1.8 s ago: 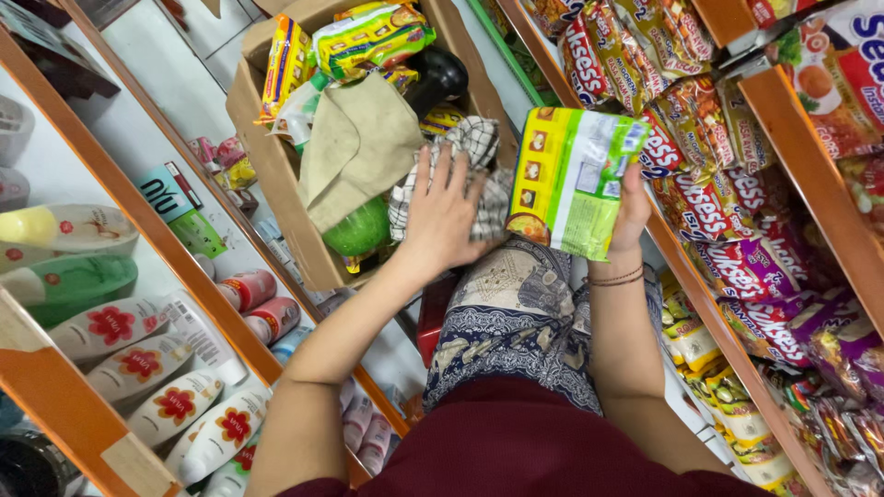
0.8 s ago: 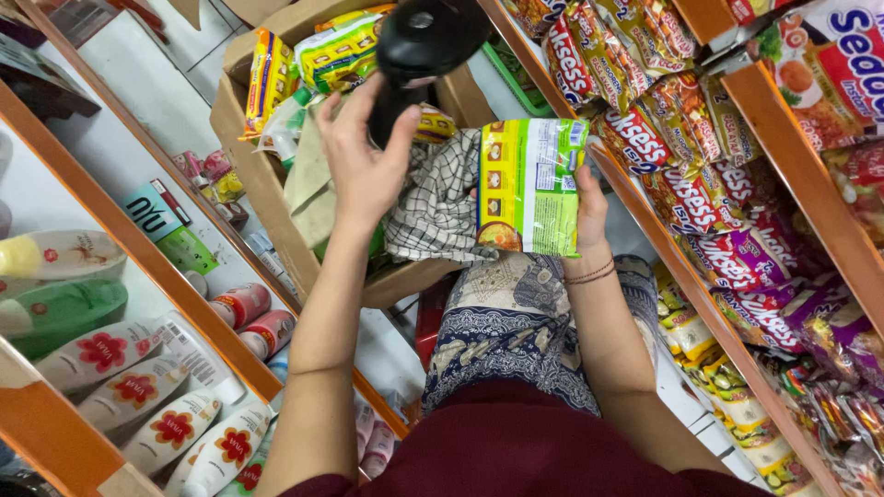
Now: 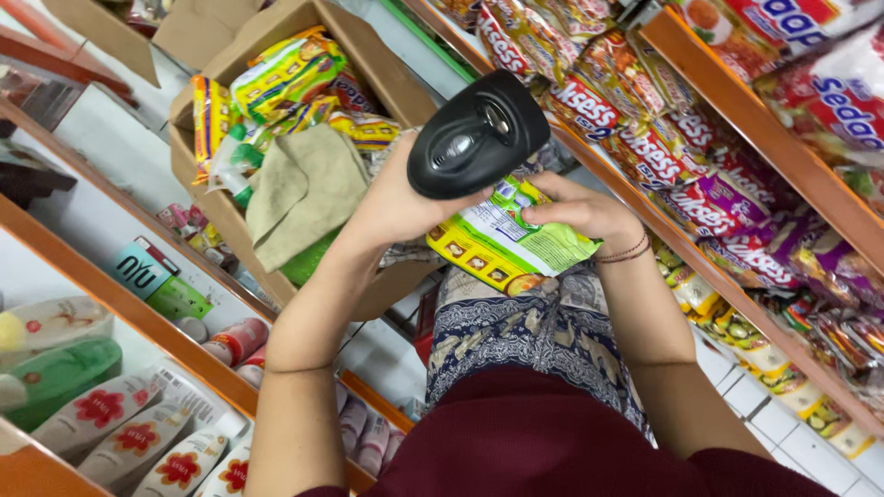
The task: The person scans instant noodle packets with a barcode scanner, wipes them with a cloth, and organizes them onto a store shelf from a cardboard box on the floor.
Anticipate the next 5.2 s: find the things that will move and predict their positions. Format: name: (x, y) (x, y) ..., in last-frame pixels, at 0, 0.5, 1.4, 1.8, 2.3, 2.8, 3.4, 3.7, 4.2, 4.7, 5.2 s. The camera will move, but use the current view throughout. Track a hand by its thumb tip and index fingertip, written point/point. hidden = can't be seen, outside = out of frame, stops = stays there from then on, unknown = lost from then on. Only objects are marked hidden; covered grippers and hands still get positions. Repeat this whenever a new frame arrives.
green Mie Sedaap noodle packet: (511, 237) (517, 222) (552, 204) (564, 190) (550, 186) (530, 186) (500, 179) (521, 166) (541, 190) (668, 245) outside
black barcode scanner: (474, 138) (456, 110) (491, 187) (492, 194) (474, 167) (373, 131) (368, 174) stops
left hand: (487, 194)/(484, 154) (493, 178)/(482, 145) (500, 225)/(496, 187) (496, 231)/(488, 204) (470, 228)/(462, 172) (400, 169)/(356, 124) (451, 187)/(449, 156) (467, 204)/(451, 130) (488, 212)/(511, 158) (589, 197)/(588, 201) outside
right hand: (528, 213)/(509, 201) (519, 246)/(503, 179) (547, 220)/(541, 185) (552, 213)/(553, 172) (553, 207)/(557, 166) (537, 202)/(542, 158) (515, 214)/(518, 174) (520, 221)/(513, 185) (531, 224)/(574, 170) (644, 277)/(680, 235) outside

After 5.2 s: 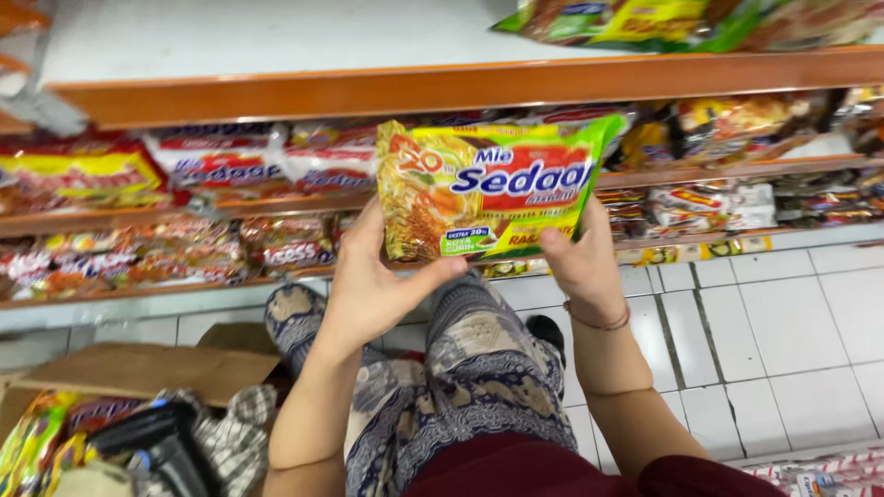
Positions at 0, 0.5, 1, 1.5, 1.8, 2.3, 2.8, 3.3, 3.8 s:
green Mie Sedaap noodle packet: (490, 189) outside outside outside outside outside outside hidden hidden
left hand: (451, 259)/(424, 201) (566, 53)/outside (587, 3)/outside (593, 4)/outside (590, 19)/outside (590, 38)/outside (657, 61)/outside (650, 20)/outside (589, 31)/outside
right hand: (544, 231)/(540, 179) (670, 72)/(762, 35) (673, 26)/outside (679, 26)/outside (772, 21)/outside outside (620, 94)/(641, 97) (658, 22)/outside (684, 23)/outside

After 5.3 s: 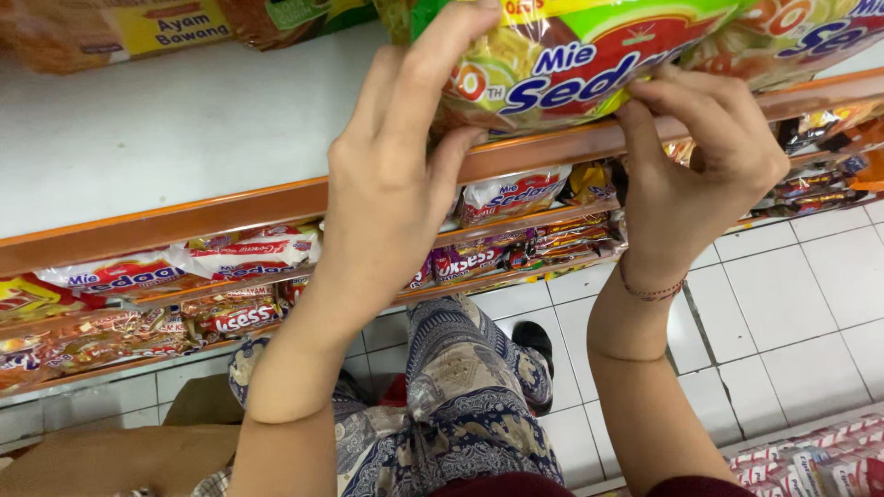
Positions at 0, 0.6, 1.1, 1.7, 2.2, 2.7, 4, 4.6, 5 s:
green Mie Sedaap noodle packet: (573, 62) (587, 62) (601, 47) (560, 67) stops
green Mie Sedaap noodle packet: hidden hidden hidden outside outside outside outside outside (106, 464)
left hand: (462, 134)/(461, 49) (482, 152)/(485, 30) (478, 126)/(435, 43) (430, 173)/(365, 142) (178, 445)/(89, 456) outside outside outside outside
right hand: (627, 107)/(642, 81) (613, 125)/(619, 104) (565, 118)/(648, 62) (545, 144)/(593, 116) (214, 377)/(204, 362) outside outside outside (75, 461)/(60, 465)

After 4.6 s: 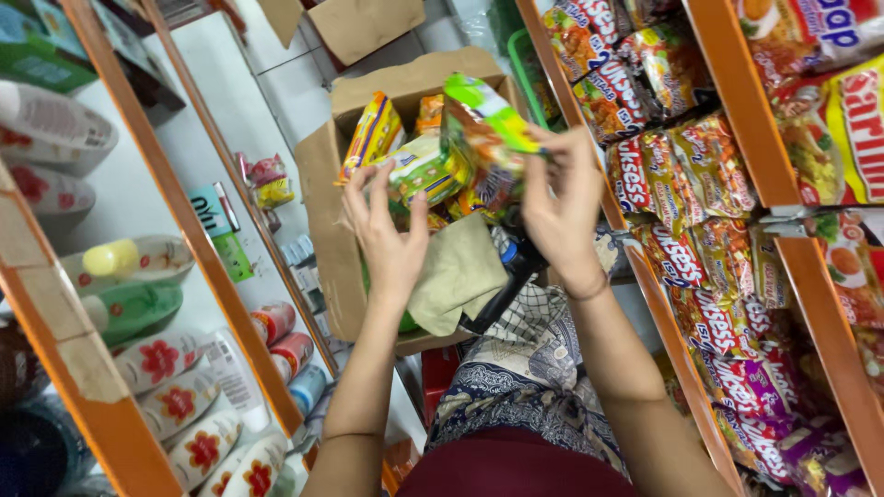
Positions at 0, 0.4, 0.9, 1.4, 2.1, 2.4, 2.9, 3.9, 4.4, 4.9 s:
green Mie Sedaap noodle packet: (489, 141) (557, 185) (626, 244) (740, 290) (817, 453) (828, 453) outside outside outside outside
left hand: (423, 197)/(389, 163) (500, 201)/(501, 165) (587, 238)/(603, 200) (696, 302)/(721, 283) (844, 422)/(854, 429) outside outside outside outside outside
right hand: (528, 153)/(539, 150) (644, 207)/(637, 194) (744, 287)/(741, 277) (872, 403)/(881, 352) outside outside outside outside outside outside

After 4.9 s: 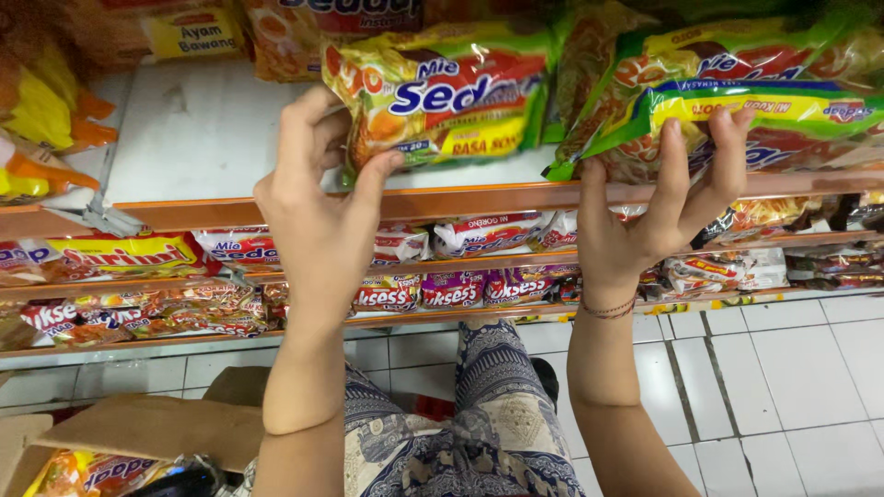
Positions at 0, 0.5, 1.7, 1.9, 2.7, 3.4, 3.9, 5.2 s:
green Mie Sedaap noodle packet: (439, 99) (493, 110) hidden hidden hidden hidden hidden hidden
yellow Mie Sedaap Kari Ayam noodle packet: outside outside outside outside (116, 492) (150, 479) (182, 420) (220, 380)
left hand: (394, 147)/(341, 106) (432, 173)/(397, 99) (171, 486)/(131, 480) outside outside outside outside outside
right hand: (607, 163)/(665, 124) (601, 160)/(677, 138) (217, 375)/(218, 365) (120, 459)/(102, 456) outside outside outside (148, 465)/(107, 466)

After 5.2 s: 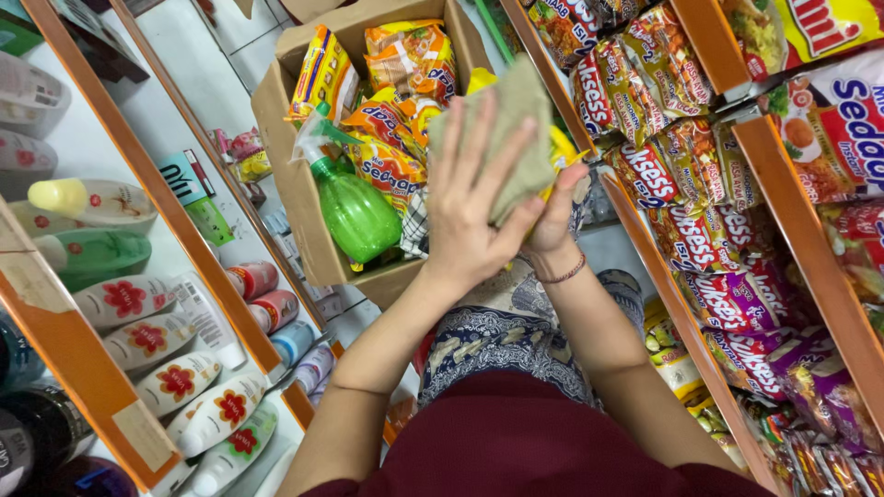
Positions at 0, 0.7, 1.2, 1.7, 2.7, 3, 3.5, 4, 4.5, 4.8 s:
black barcode scanner: (478, 220) (478, 220) (478, 220) (478, 220) (478, 220) (477, 145) (367, 101) (372, 125) stops
yellow Mie Sedaap Kari Ayam noodle packet: (555, 149) (513, 137) (526, 155) (501, 196) (592, 145) (613, 142) (576, 166) (591, 169) (561, 216) hidden
beige cloth: (500, 138) (423, 182) (500, 258) (467, 125) (377, 141) (392, 193) stops
black and white checked cloth: (417, 224) (417, 224) (417, 224) (417, 224) (417, 224) (417, 224) (417, 224) (480, 218) (528, 179) (556, 214)
left hand: (539, 200)/(527, 131) (480, 232)/(442, 183) (501, 286)/(503, 253) (483, 181)/(466, 111) (447, 175)/(422, 134) (469, 210)/(463, 162) (396, 147)/(370, 116) (470, 233)/(486, 206) (536, 231)/(474, 139) (552, 275)/(550, 204)
right hand: (585, 171)/(518, 118) (614, 130)/(581, 84) (589, 122)/(551, 105) (533, 174)/(490, 162) (655, 164)/(618, 119) (653, 168)/(603, 125) (637, 162)/(549, 126) (630, 178)/(577, 118) (578, 237)/(546, 203) (585, 211)/(548, 181)

